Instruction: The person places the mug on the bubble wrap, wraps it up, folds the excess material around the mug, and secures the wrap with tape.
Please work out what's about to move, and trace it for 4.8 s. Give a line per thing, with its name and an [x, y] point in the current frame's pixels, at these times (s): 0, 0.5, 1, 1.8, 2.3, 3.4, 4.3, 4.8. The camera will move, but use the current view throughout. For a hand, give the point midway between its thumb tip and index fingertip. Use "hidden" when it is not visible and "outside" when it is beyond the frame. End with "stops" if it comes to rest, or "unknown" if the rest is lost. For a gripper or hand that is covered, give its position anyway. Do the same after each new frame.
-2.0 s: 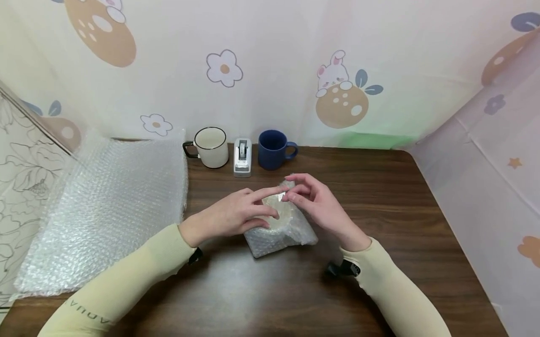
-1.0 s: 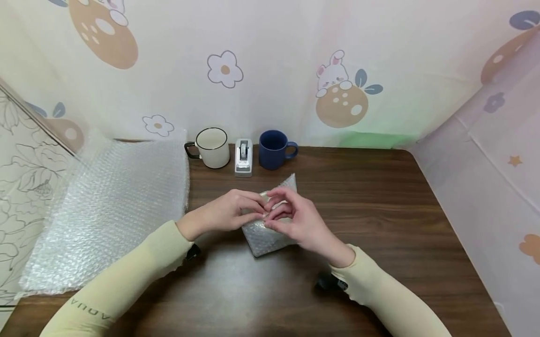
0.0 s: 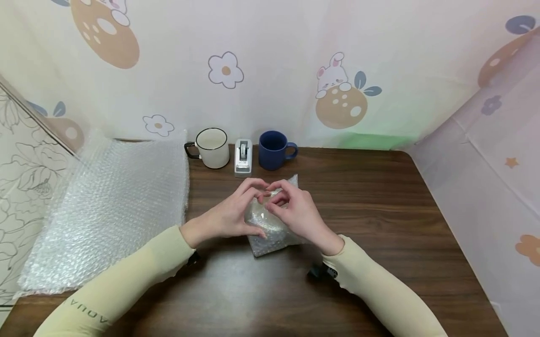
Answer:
cream mug wrapped in bubble wrap: [275, 219] [275, 219] [277, 219] [282, 218] [281, 218] [294, 212] [353, 187] [384, 180]
left hand: [272, 221] [273, 224] [273, 230] [278, 230] [278, 223] [296, 210] [303, 177] [199, 174]
right hand: [275, 200] [277, 200] [276, 202] [308, 197] [311, 199] [306, 221] [366, 193] [397, 185]

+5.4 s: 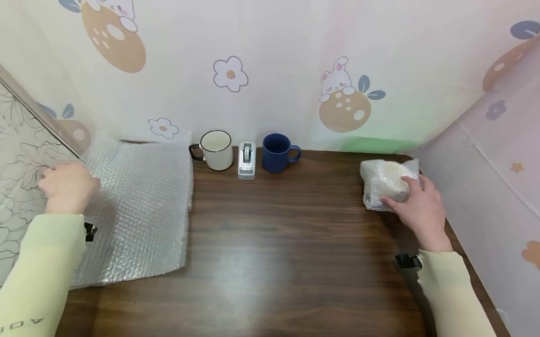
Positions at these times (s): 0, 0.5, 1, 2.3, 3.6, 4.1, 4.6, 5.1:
bubble wrap sheet: [120, 210] [121, 209] [123, 208] [122, 204] [113, 187] [135, 178] [179, 162] hidden
left hand: [86, 177] [74, 181] [60, 168] [76, 163] [46, 139] unknown

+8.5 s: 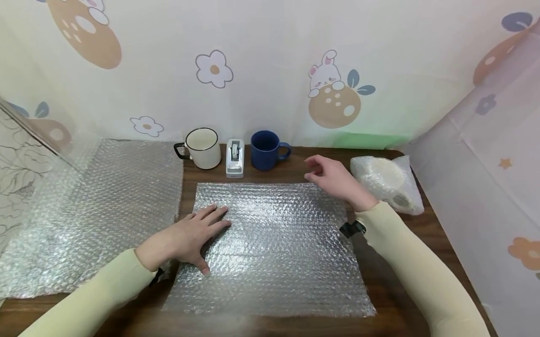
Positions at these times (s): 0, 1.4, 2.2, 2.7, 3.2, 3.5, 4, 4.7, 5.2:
blue mug: [265, 150] [265, 153] [275, 182] [271, 220] [273, 226] stops
bubble wrap sheet: [268, 246] [268, 246] [268, 246] [268, 246] [268, 246] [268, 246] [267, 245] [272, 256] [278, 258]
right hand: [314, 169] [290, 154] [307, 185] [305, 224] [305, 231] [302, 229] [297, 228] stops

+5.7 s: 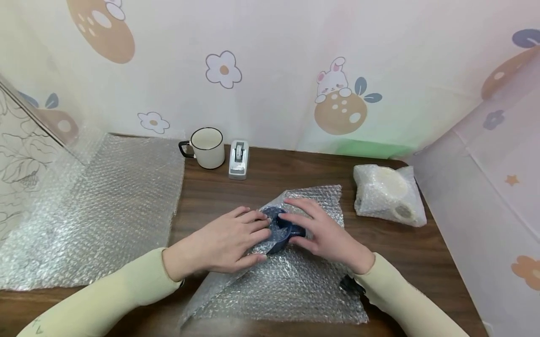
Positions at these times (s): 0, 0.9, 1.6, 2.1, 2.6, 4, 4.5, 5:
bubble wrap sheet: [278, 261] [280, 259] [281, 262] [297, 260] [301, 259] stops
left hand: [276, 248] [273, 246] [244, 246] [258, 239] [260, 228] [268, 233] [268, 245] [273, 248]

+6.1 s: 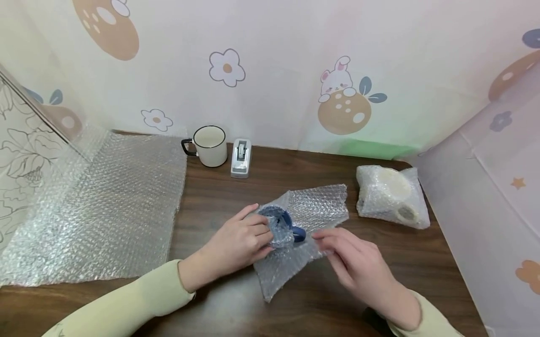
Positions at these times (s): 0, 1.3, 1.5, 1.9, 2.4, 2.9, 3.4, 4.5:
bubble wrap sheet: [295, 234] [291, 223] [292, 223] [293, 223] [293, 223] [295, 222] [294, 220] [287, 227]
left hand: [279, 247] [272, 237] [272, 238] [277, 238] stops
right hand: [330, 249] [292, 226] [287, 236] [284, 242] [283, 242] [356, 203] [322, 199] [300, 209]

